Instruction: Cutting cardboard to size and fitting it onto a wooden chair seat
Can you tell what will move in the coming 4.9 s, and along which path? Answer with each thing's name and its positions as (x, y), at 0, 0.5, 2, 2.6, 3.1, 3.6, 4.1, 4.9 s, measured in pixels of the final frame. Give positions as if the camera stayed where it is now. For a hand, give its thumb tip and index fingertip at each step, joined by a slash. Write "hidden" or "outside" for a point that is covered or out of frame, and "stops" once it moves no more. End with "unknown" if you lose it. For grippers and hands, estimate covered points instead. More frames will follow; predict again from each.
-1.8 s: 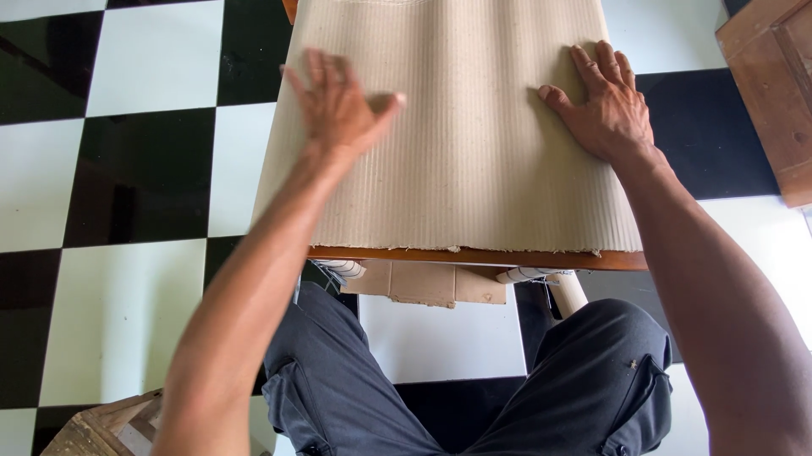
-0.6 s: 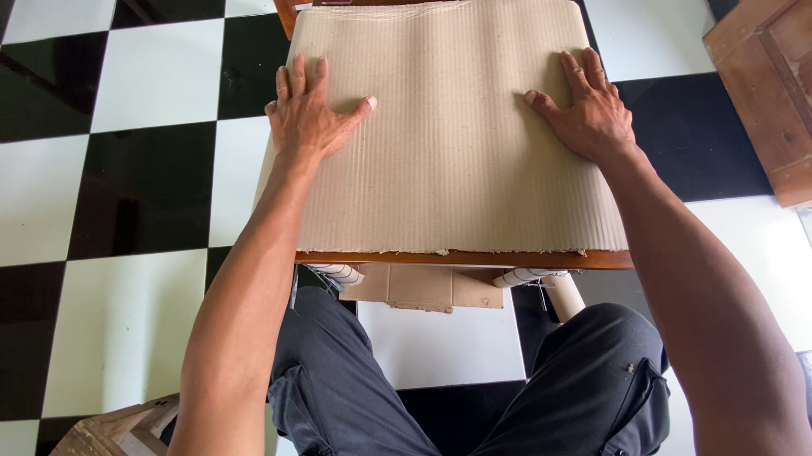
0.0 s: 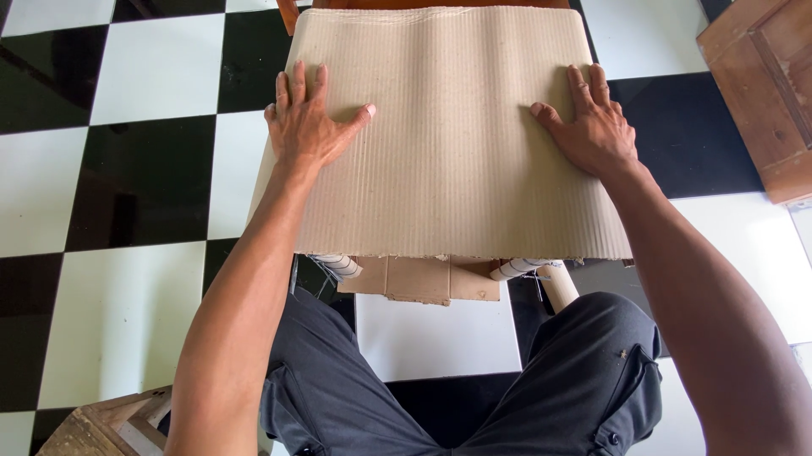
corrugated cardboard sheet with folded sides: (444, 124) (440, 128) (342, 150) (344, 151) (342, 149) (341, 146) (348, 135) (368, 130)
left hand: (372, 112)/(322, 66) (371, 115)/(320, 71) (273, 268)/(287, 166) (286, 231)/(276, 150) (267, 268)/(275, 162) (267, 255)/(272, 160) (274, 189)/(249, 125) (274, 173)/(238, 111)
right hand: (538, 108)/(572, 66) (534, 112)/(567, 73) (492, 141)/(535, 100) (493, 141)/(536, 101) (497, 142)/(538, 100) (518, 136)/(540, 121) (512, 165)/(530, 127) (539, 157)/(549, 134)

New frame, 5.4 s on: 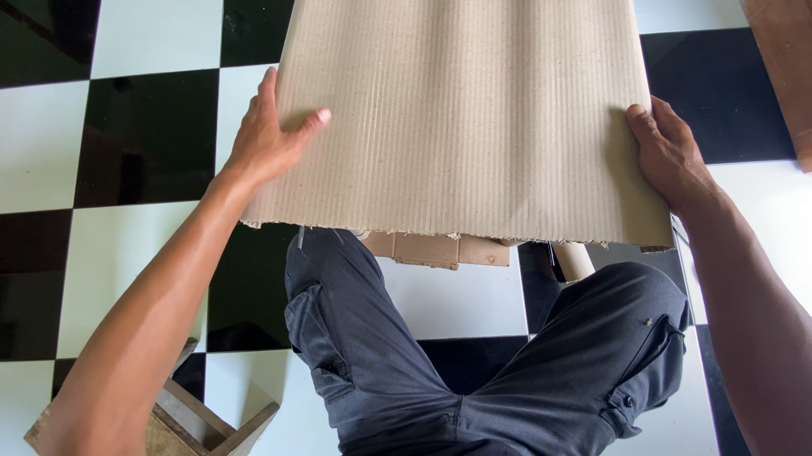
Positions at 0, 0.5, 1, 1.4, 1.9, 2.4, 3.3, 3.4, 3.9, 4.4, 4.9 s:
corrugated cardboard sheet with folded sides: (459, 95) (466, 82) (448, 98) (425, 106) (416, 119) (430, 104) (273, 234) stops
long rollable corrugated cardboard sheet: (572, 261) (572, 261) (572, 261) (572, 261) (572, 261) (637, 230) (348, 209) (308, 180) (268, 43) (310, 4) (334, 15)
left hand: (327, 114)/(274, 69) (297, 52)/(283, 64) (293, 45)/(265, 61) (259, 61)/(242, 82) (270, 63)/(248, 68) (269, 32)/(243, 12) (410, 181)/(432, 133) (354, 161)/(379, 117) (261, 85)/(285, 58) (269, 47)/(295, 29) (306, 69)/(345, 109)
right hand: (639, 110)/(638, 100) (660, 77)/(653, 101) (611, 36)/(597, 79) (581, 37)/(572, 72) (628, 244)/(624, 246) (645, 287)/(645, 271) (590, 265)/(666, 216) (561, 235)/(622, 187) outside outside outside

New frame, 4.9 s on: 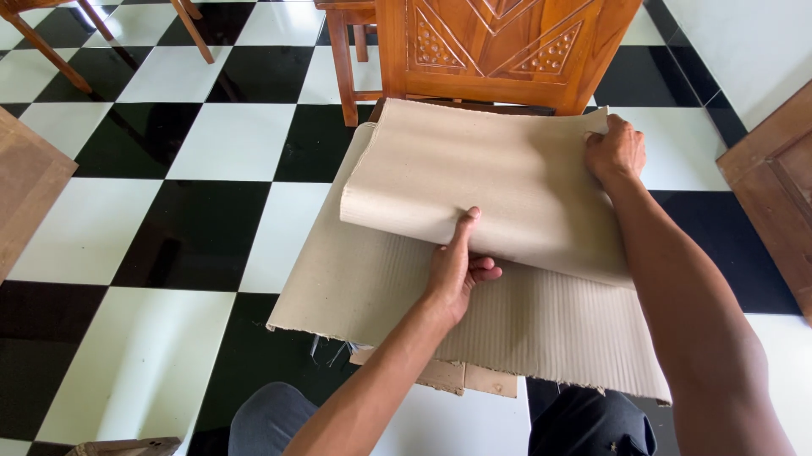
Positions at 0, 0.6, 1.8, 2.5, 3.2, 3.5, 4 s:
long rollable corrugated cardboard sheet: (485, 184) (485, 179) (464, 263) (457, 257) (458, 256) (459, 251) (453, 235)
left hand: (475, 212)/(478, 239) (482, 235)/(467, 229) (375, 219)/(343, 210) (361, 198)/(341, 201) (337, 195)/(339, 190) (322, 177)/(324, 175) (318, 183)/(314, 188)
right hand: (595, 136)/(599, 130) (605, 128)/(620, 128) (611, 306)/(620, 297) (619, 310)/(622, 317) (656, 310)/(654, 320) (673, 311)/(674, 325) (689, 293)/(688, 301)

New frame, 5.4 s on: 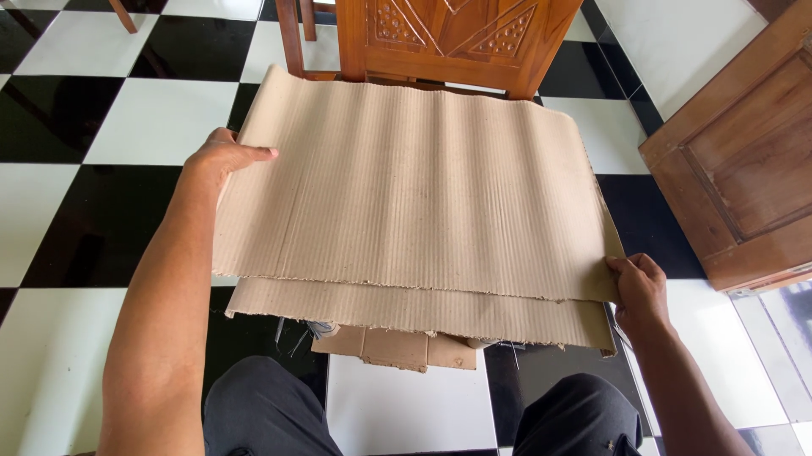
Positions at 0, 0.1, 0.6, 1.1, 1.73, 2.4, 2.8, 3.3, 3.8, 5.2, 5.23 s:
long rollable corrugated cardboard sheet: (412, 185) (411, 185) (421, 192) (419, 194) (442, 193) (424, 197) (430, 196) (421, 197) (377, 290) (362, 309) (363, 308)
left hand: (275, 153)/(236, 144) (274, 152)/(234, 143) (264, 153)/(230, 152) (260, 155)/(236, 152) (368, 164)/(350, 135) (428, 207)/(378, 170) (426, 207)/(378, 166) (415, 210)/(371, 165) (276, 209)/(241, 207) (219, 226)/(187, 218) (218, 224)/(186, 216)
right hand: (617, 257)/(617, 263) (615, 258)/(616, 265) (610, 272)/(609, 281) (603, 277)/(605, 284) (614, 276)/(615, 286) (534, 249)/(546, 215) (497, 204)/(508, 175) (560, 183)/(567, 196) (509, 263)/(514, 279) (538, 283)/(542, 293) (540, 282)/(543, 291)

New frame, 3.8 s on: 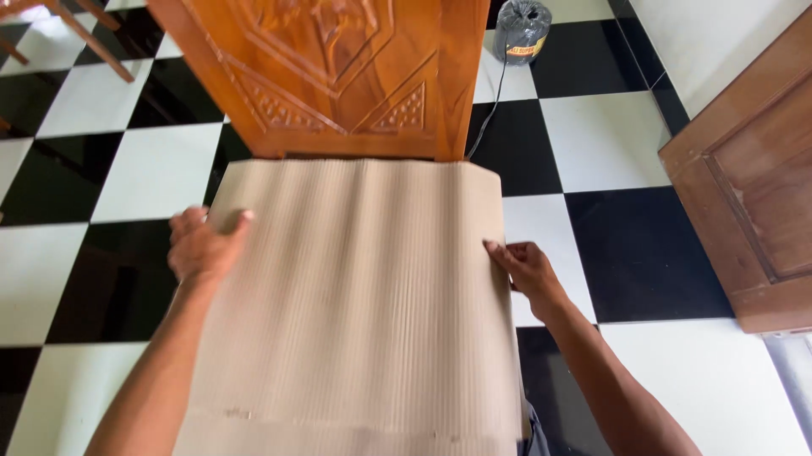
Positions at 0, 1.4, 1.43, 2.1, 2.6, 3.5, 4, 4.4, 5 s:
long rollable corrugated cardboard sheet: (355, 289) (342, 311) (342, 309) (340, 346) (331, 411) (340, 409) (332, 377) (345, 281) (352, 273)
left hand: (244, 222)/(211, 226) (191, 249)/(163, 244) (191, 247)/(162, 242) (151, 289)/(129, 285) (126, 372)/(122, 358) (153, 350)/(157, 331) (91, 331)/(96, 310) (151, 242)/(127, 238) (180, 241)/(159, 241)
right hand: (485, 243)/(499, 255) (519, 260)/(526, 268) (520, 258)/(528, 266) (546, 291)/(545, 291) (556, 369)/(570, 359) (563, 376)/(560, 367) (577, 308)/(572, 313) (528, 215)/(535, 211) (521, 212)/(524, 215)

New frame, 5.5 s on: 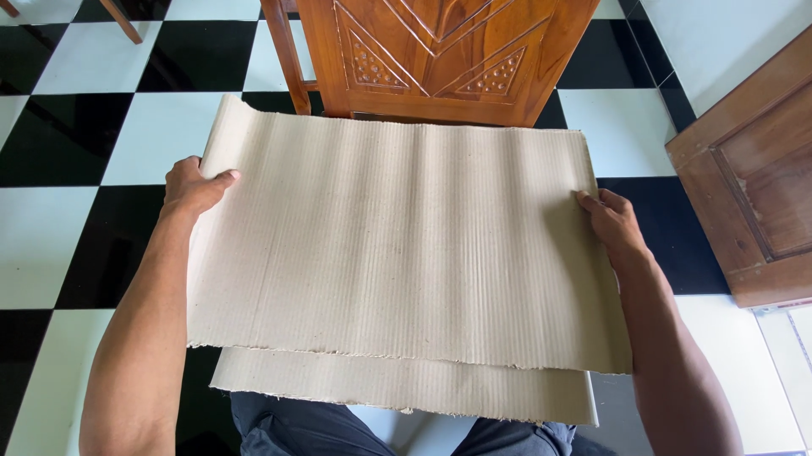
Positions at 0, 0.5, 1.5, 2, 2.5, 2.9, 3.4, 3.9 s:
left hand: (234, 174)/(212, 173) (242, 182)/(220, 180) (242, 182)/(220, 180) (255, 193)/(236, 192) (235, 189)/(219, 194) (232, 194)/(215, 199) (240, 185)/(228, 188) (235, 181)/(222, 181)
right hand: (584, 197)/(582, 202) (572, 200)/(570, 206) (569, 203)/(565, 207) (569, 206)/(564, 211) (563, 208)/(558, 214) (558, 212)/(555, 218) stops

